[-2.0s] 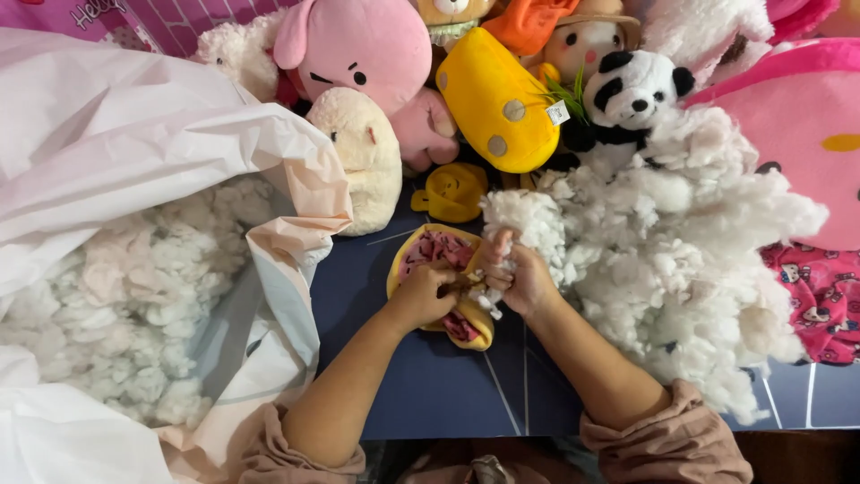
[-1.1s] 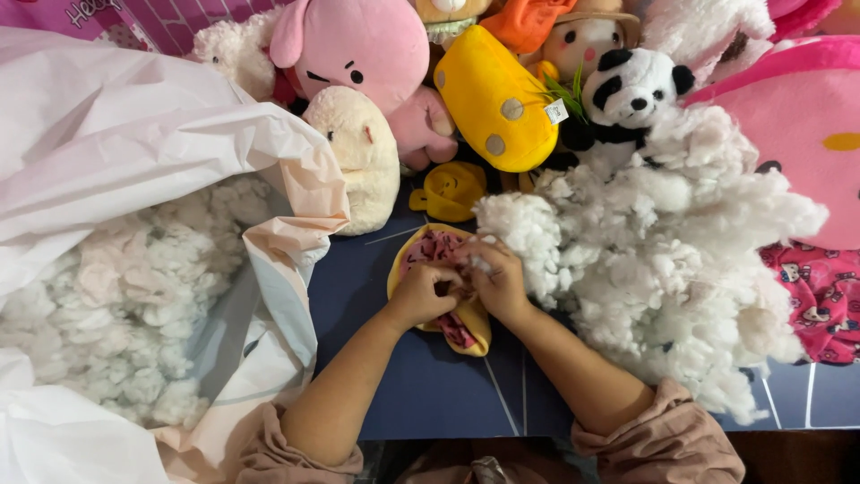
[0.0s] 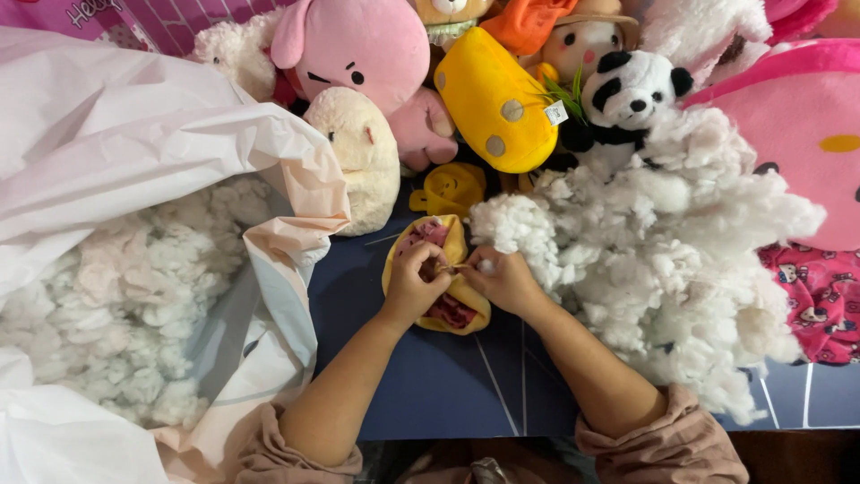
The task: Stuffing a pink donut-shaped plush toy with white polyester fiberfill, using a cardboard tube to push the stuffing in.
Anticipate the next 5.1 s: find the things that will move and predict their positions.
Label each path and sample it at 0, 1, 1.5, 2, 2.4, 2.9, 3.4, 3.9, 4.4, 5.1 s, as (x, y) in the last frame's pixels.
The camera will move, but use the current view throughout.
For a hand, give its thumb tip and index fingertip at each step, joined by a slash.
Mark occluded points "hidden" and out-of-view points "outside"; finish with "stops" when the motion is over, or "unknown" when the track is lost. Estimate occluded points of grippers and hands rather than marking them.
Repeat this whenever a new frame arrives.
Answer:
small white fiberfill tuft: (484, 266) (492, 256) (461, 271) (459, 265) (448, 268) (446, 269) (455, 273) (481, 269) (467, 268) (473, 260)
left hand: (448, 272)/(445, 264) (466, 273)/(457, 262) (459, 264)/(450, 263) (455, 269)/(453, 267) (440, 259)/(445, 257) (445, 251)/(445, 255) (452, 255)/(447, 255) (467, 268)/(459, 256) (450, 256)/(447, 251) (465, 268)/(448, 256)
right hand: (461, 273)/(466, 269) (495, 232)/(484, 270) (464, 266)/(445, 241) (463, 258)/(459, 262) (443, 275)/(432, 258) (446, 271)/(438, 256) (444, 281)/(448, 276) (458, 270)/(463, 261) (459, 278)/(452, 254) (463, 260)/(465, 244)

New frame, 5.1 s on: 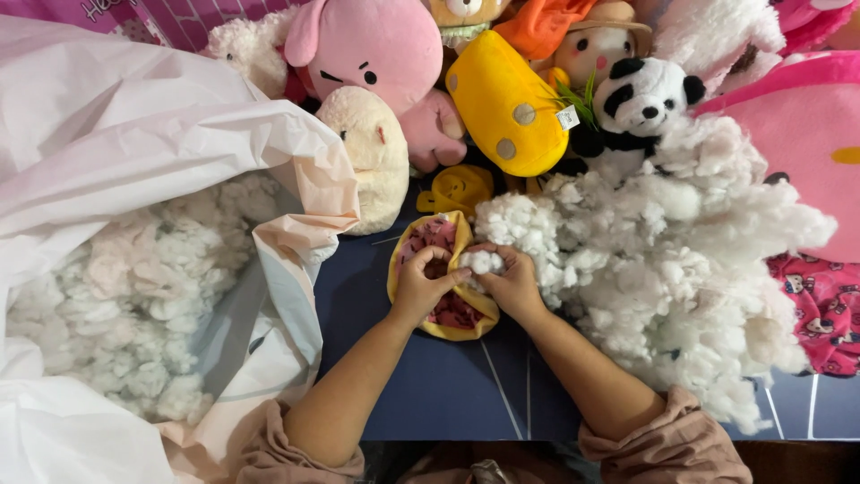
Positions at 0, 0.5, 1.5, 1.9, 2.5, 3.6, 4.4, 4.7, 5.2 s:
small white fiberfill tuft: (480, 263) (467, 265) (473, 276) (473, 275) (480, 271) (467, 269) (480, 281) (483, 280) (464, 275)
left hand: (471, 271)/(454, 258) (457, 269)/(449, 257) (458, 266)/(453, 257) (463, 266)/(455, 258) (471, 275)/(466, 266) (456, 265)/(447, 255) (469, 279)/(464, 271) (476, 285)/(470, 276) (463, 268)/(457, 262)
right hand: (469, 263)/(472, 247) (455, 278)/(454, 244) (460, 280)/(470, 270) (462, 274)/(474, 266) (471, 272)/(478, 260) (460, 280)/(457, 255) (458, 275)/(465, 249) (471, 271)/(476, 246) (462, 271)/(446, 253)

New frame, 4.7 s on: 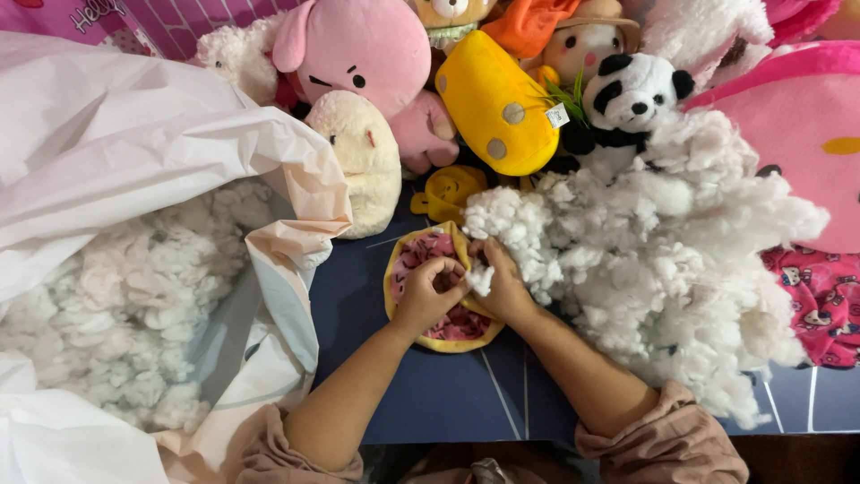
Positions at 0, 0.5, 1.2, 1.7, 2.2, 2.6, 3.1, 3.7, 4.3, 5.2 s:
pink and yellow donut plush: (441, 288) (432, 279) (431, 279) (432, 290) (429, 271) (433, 277) (443, 289) (440, 288) (439, 286) (439, 265)
small white fiberfill tuft: (478, 278) (459, 273) (458, 269) (468, 280) (459, 262) (457, 273) (467, 282) (467, 273) hidden hidden
left hand: (471, 284)/(465, 275) (458, 267)/(451, 261) (447, 261)/(444, 256) (459, 283)/(453, 274) (451, 262)/(445, 259) (455, 268)/(450, 262) (462, 278)/(458, 271) (456, 268)/(453, 265) (467, 277)/(468, 278) (453, 264)/(433, 261)
right hand: (466, 269)/(470, 244) (456, 270)/(440, 253) (455, 276)/(456, 266) (453, 285)/(463, 247) (455, 274)/(464, 254) (456, 277)/(461, 266) (459, 277)/(469, 254) (458, 278)/(470, 241) (456, 273)/(459, 240) (460, 262)/(471, 254)

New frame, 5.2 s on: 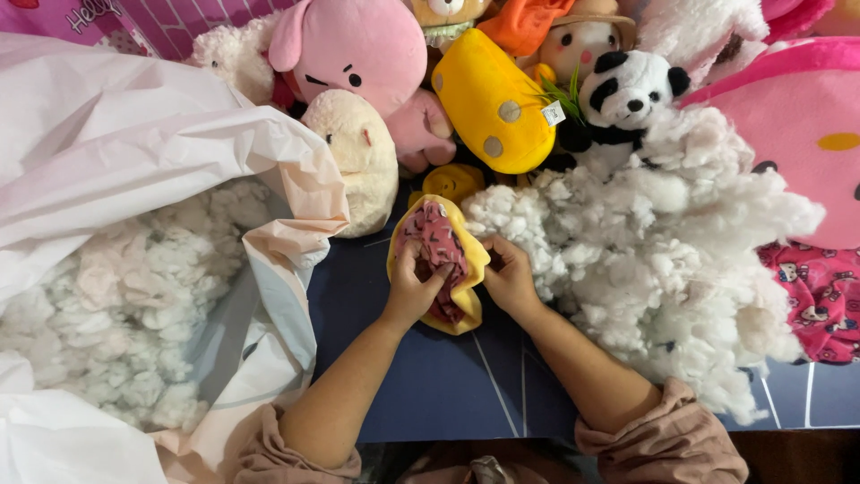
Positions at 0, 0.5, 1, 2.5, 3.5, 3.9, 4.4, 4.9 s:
pink and yellow donut plush: (437, 262) (432, 259) (424, 266) (412, 262) stops
large white fiberfill clump: (509, 230) (509, 230) (509, 230) (485, 246) (484, 255) (468, 270) (468, 274) (477, 289)
left hand: (450, 261)/(430, 259) (444, 260)/(423, 247) (466, 281)/(457, 267) (444, 263)/(440, 252) (443, 267)/(442, 252) (446, 277)/(444, 257) (444, 268)/(445, 250) (455, 268)/(454, 249)
right hand: (458, 259)/(468, 251) (468, 257)/(474, 255) (465, 264)/(463, 257) (482, 268)/(486, 237) (483, 253)/(483, 234) (475, 266)/(461, 221) (463, 277)/(448, 256) (466, 267)/(457, 243)

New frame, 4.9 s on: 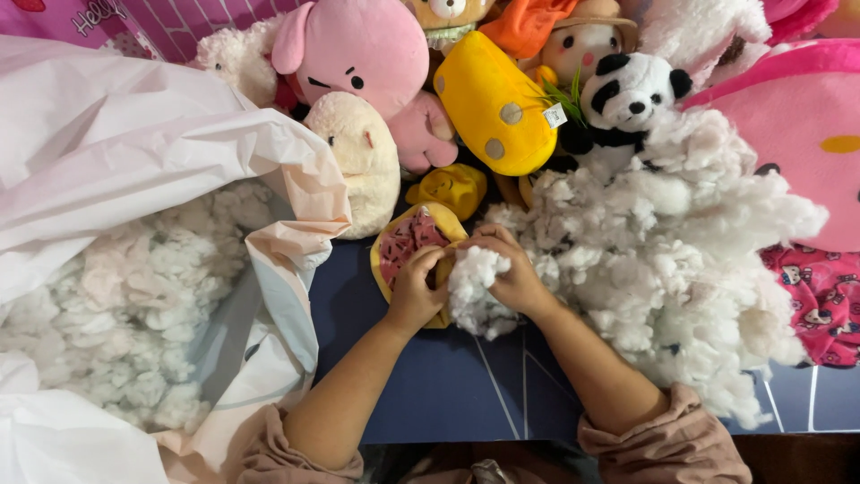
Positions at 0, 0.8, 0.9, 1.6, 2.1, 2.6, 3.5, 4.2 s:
large white fiberfill clump: (480, 290) (460, 286) (465, 286) (471, 284) (474, 286) (477, 291) (495, 279) (490, 287)
left hand: (458, 269)/(457, 250) (442, 270)/(447, 246) (443, 271)/(447, 244) (450, 263)/(452, 248) (463, 276)/(455, 269) (465, 283)/(459, 276) (442, 266)/(447, 245) (448, 260)/(441, 245)
right hand: (468, 268)/(460, 244) (449, 303)/(436, 262) (452, 292)/(445, 259) (475, 284)/(463, 255) (469, 277)/(465, 238) (467, 281)/(461, 256) (475, 264)/(475, 246) (466, 271)/(464, 247)

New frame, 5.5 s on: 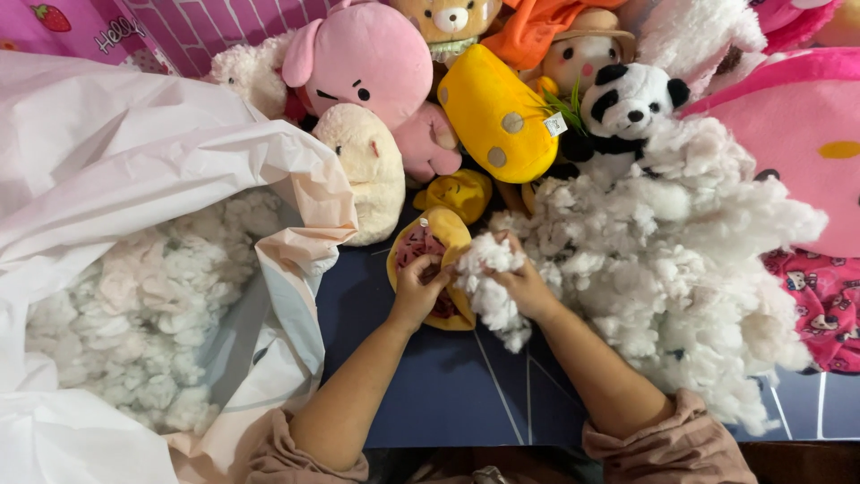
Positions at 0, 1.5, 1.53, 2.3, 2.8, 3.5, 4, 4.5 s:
large white fiberfill clump: (492, 286) (485, 288) (485, 288) (477, 292) (485, 296) (473, 303) (473, 306) (478, 292)
right hand: (477, 273)/(485, 244) (459, 276)/(471, 263) (460, 277)/(471, 263) (458, 294)/(455, 268) (476, 275)/(472, 262) (463, 274)/(467, 266) (461, 289)/(459, 270) (463, 280)/(465, 261)

